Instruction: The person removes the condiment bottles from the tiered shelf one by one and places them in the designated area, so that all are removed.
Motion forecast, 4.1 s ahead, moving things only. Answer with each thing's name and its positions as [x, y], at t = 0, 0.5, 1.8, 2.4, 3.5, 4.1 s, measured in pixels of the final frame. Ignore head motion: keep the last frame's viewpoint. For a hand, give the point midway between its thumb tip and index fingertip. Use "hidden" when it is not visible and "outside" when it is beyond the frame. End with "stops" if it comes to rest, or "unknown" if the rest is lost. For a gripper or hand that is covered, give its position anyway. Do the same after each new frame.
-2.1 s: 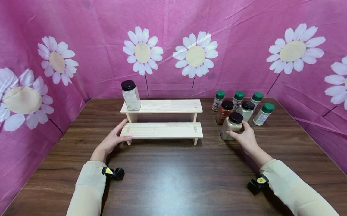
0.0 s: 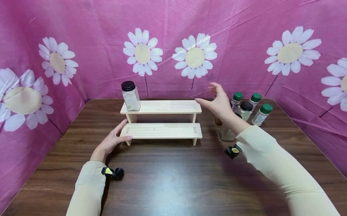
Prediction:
black-lidded jar of white seasoning: [131, 96] [131, 96] [131, 96] [131, 96] [142, 98] [158, 95]
right hand: [207, 90] [175, 93] [134, 93] [133, 92] [145, 93] [163, 90]

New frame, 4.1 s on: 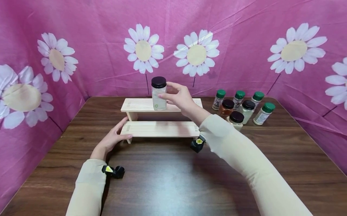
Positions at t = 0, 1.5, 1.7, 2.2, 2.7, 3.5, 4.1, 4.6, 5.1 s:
black-lidded jar of white seasoning: [159, 94] [229, 88] [240, 87] [259, 93] [263, 107] [255, 124] [253, 127] stops
right hand: [164, 88] [238, 83] [250, 82] [270, 89] [275, 104] [267, 123] [265, 126] stops

